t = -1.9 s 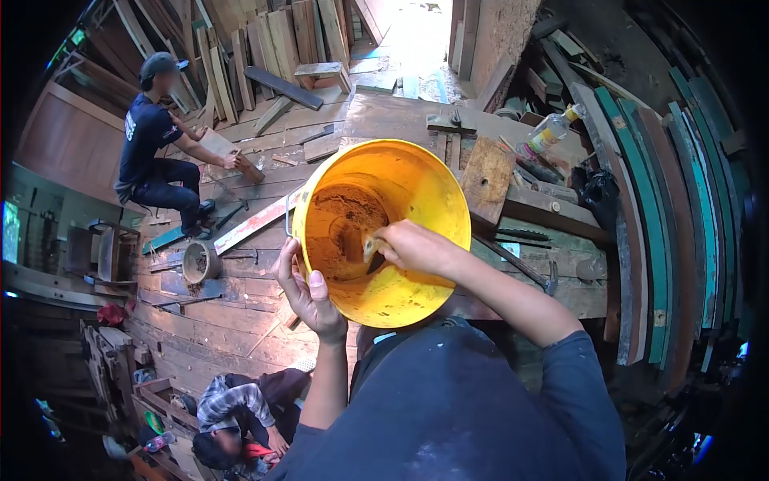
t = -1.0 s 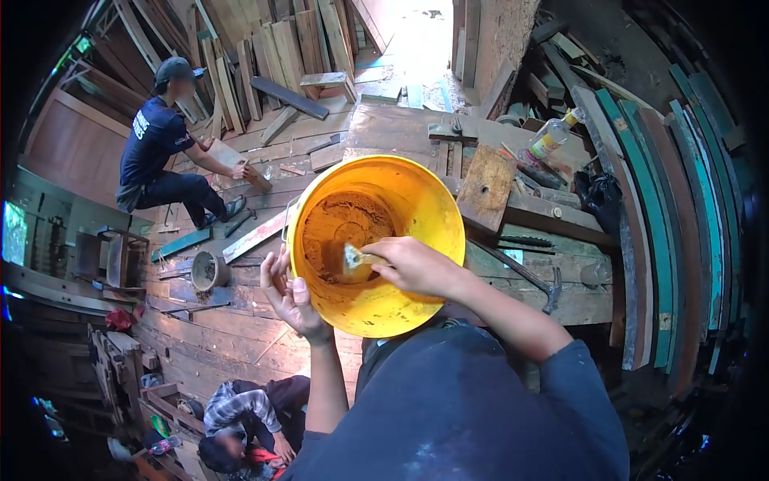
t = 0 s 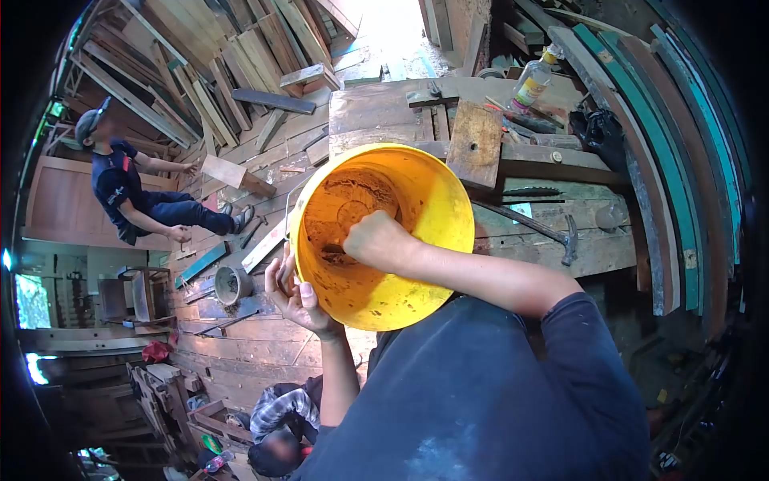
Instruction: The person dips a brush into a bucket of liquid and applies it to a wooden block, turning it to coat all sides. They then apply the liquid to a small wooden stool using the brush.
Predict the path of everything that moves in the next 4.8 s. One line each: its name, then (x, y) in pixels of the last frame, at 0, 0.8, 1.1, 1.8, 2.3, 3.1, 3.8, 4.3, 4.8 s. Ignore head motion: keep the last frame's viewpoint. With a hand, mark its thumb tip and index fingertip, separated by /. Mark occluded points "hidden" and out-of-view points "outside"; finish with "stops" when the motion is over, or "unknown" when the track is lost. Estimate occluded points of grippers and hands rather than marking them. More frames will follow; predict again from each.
large yellow plastic bucket: (377, 236) (360, 234) (362, 227) (337, 209) (333, 214) (341, 213) stops
paintbrush with red-tipped handle: (342, 253) (354, 253) (381, 237) (634, 243) (642, 252) (612, 228) (627, 259) (631, 277) (630, 273)
wooden block with a hole: (475, 147) (475, 147) (475, 147) (475, 147) (475, 147) (475, 147) (475, 147) (476, 148) (500, 174)
left hand: (302, 283)/(272, 261) (288, 294)/(268, 277) (283, 279)/(265, 261) (253, 240)/(249, 223) (251, 247)/(252, 227) (257, 202)/(242, 182) (438, 190)/(462, 195) (435, 165)/(468, 173) (470, 208)/(460, 175)
right hand: (361, 247)/(367, 246) (360, 243)/(352, 240) (421, 229)/(404, 218) (625, 269)/(629, 254) (628, 274)/(634, 262) (616, 252)/(614, 242) (639, 283)/(634, 272) (642, 301)/(637, 289) (640, 294)/(636, 282)

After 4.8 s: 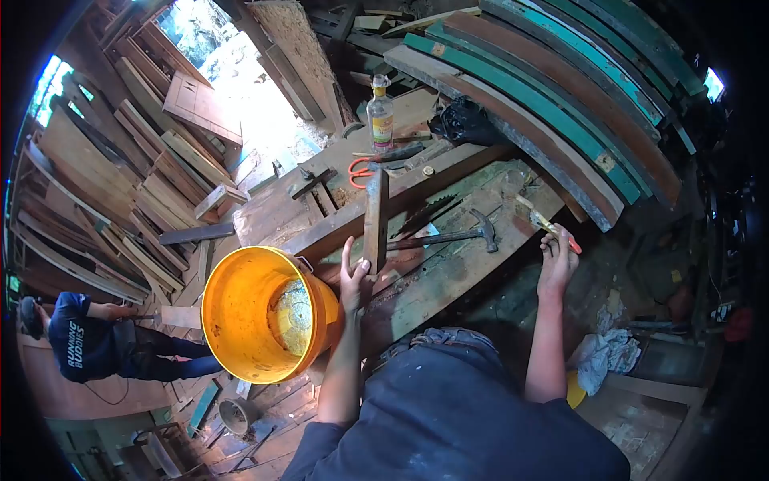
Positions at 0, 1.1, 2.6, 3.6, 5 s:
paintbrush with red-tipped handle: (543, 221) (479, 230) (448, 267) (470, 261) (471, 263)
wooden block with a hole: (376, 220) (419, 281) (432, 275) (443, 281) (424, 276)
left hand: (367, 262)/(352, 238) (410, 315)/(380, 263) (385, 298)/(380, 258) (405, 302)/(389, 262) (390, 308)/(369, 271)
right hand: (564, 231)/(555, 224) (518, 236)/(503, 226) (475, 260)/(471, 261) (491, 261)/(488, 259) (490, 258)/(485, 258)

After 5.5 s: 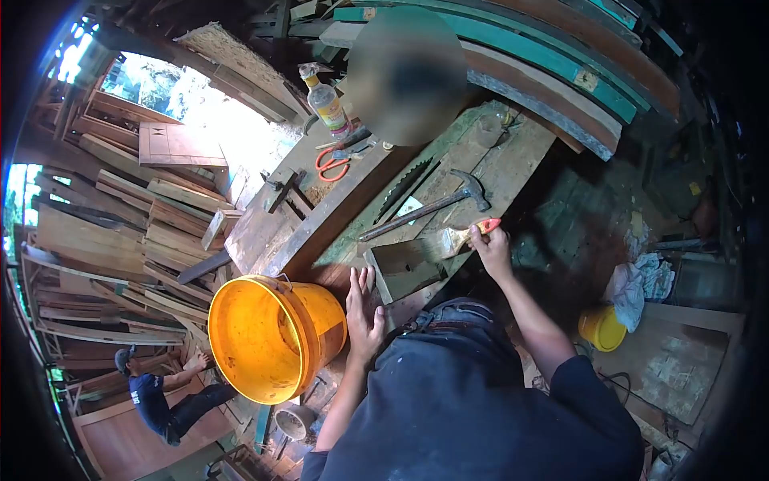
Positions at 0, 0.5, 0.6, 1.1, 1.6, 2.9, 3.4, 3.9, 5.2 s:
paintbrush with red-tipped handle: (459, 238) (440, 247) (452, 247) (237, 258) (302, 323) (453, 201) (455, 253) (463, 261) (472, 265)
wooden block with a hole: (404, 267) (412, 269) (405, 271) (375, 288) (368, 271) (389, 262) (407, 261) (414, 258) (418, 261)
left hand: (383, 305)/(352, 270) (389, 307)/(356, 270) (385, 308)/(352, 272) (382, 306)/(347, 269) (381, 290)/(373, 252) (368, 285)/(351, 244) (372, 289)/(385, 267) (387, 284)/(392, 257) (390, 263)/(371, 237)
right hand: (472, 226)/(471, 230) (463, 234)/(457, 238) (471, 235)/(467, 238) (267, 260)/(253, 252) (300, 321)/(300, 324) (486, 194)/(478, 205) (490, 232)/(485, 240) (498, 246)/(486, 252) (488, 259)/(483, 262)

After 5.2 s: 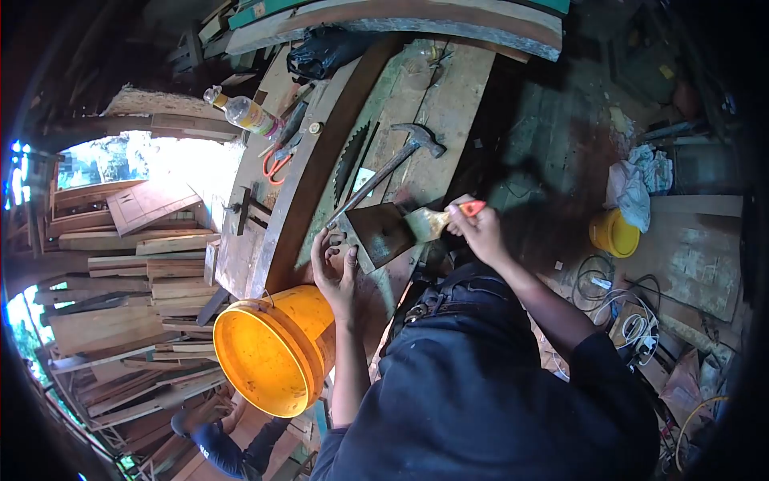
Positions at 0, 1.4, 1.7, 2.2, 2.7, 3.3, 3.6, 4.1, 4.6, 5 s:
paintbrush with red-tipped handle: (437, 220) (437, 211) (418, 228) (401, 202) (414, 195) (423, 221) (447, 220) (413, 220) (440, 191) (429, 191)
wooden block with a hole: (379, 236) (369, 242) (370, 240) (375, 234) (368, 243) (362, 248) (365, 245) (361, 249) (377, 244) (377, 244)
left hand: (350, 247)/(322, 229) (333, 262)/(309, 249) (338, 258)/(314, 245) (341, 257)/(318, 246) (332, 266)/(310, 259) (330, 272)/(308, 264) (328, 272)/(307, 264) (326, 274)/(306, 267) (318, 279)/(313, 270) (327, 273)/(325, 264)
right hand: (452, 208)/(449, 213) (450, 201)/(449, 207) (423, 225)/(427, 223) (402, 200)/(410, 198) (429, 174)/(429, 186) (439, 205)/(440, 212) (455, 206)/(455, 213) (429, 203)/(429, 206) (454, 176)/(453, 184) (435, 175)/(439, 183)

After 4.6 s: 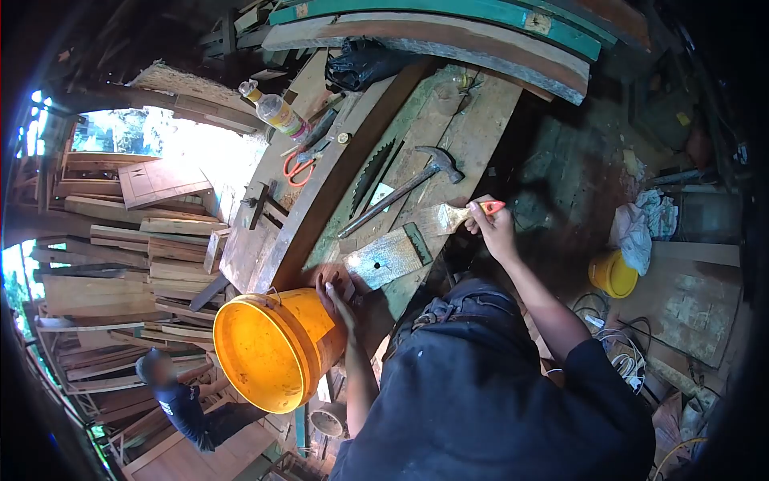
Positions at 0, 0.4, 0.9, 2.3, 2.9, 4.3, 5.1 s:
paintbrush with red-tipped handle: (455, 216) (444, 215) (434, 215) (450, 242) (431, 224) (517, 191) (460, 213)
wooden block with a hole: (387, 259) (386, 258) (386, 258) (386, 256) (384, 260) (418, 216) (385, 217)
left hand: (326, 284)/(321, 275) (335, 279)/(333, 270) (338, 279)/(334, 268) (343, 278)/(339, 268) (340, 286)/(335, 274) (398, 210)/(416, 199) (382, 263)/(382, 229)
right hand: (471, 205)/(468, 212) (452, 200)/(455, 209) (442, 201)/(450, 206) (456, 238)/(462, 239) (438, 215)/(447, 221) (547, 183)/(537, 187) (477, 201)/(472, 205)

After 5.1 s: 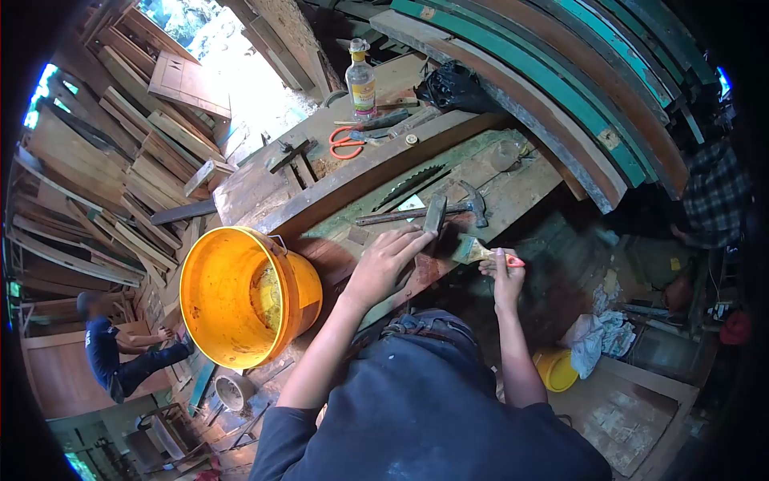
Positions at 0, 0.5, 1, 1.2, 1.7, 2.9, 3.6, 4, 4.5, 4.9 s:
paintbrush with red-tipped handle: (481, 253) (487, 244) (462, 236) (446, 235) (469, 229) (420, 248) (474, 219) (467, 227) (454, 230) (460, 204)
wooden block with a hole: (437, 224) (441, 223) (409, 231) (404, 234) (403, 233) (395, 237) (401, 238) (400, 238) (396, 240) (395, 213)
left hand: (411, 262)/(432, 232) (425, 265)/(444, 236) (382, 274)/(390, 241) (374, 276)/(378, 243) (360, 261)/(358, 241) (321, 256)/(341, 245) (329, 252)/(347, 240) (336, 251)/(349, 241) (345, 254)/(354, 244) (347, 240)/(344, 222)
right hand: (500, 249)/(492, 251) (510, 242)/(500, 241) (490, 237)/(480, 237) (477, 235)/(467, 236) (490, 230)/(482, 230) (441, 237)/(437, 241) (481, 204)/(485, 217) (463, 231)/(463, 231) (451, 238)/(443, 235) (454, 208)/(446, 199)

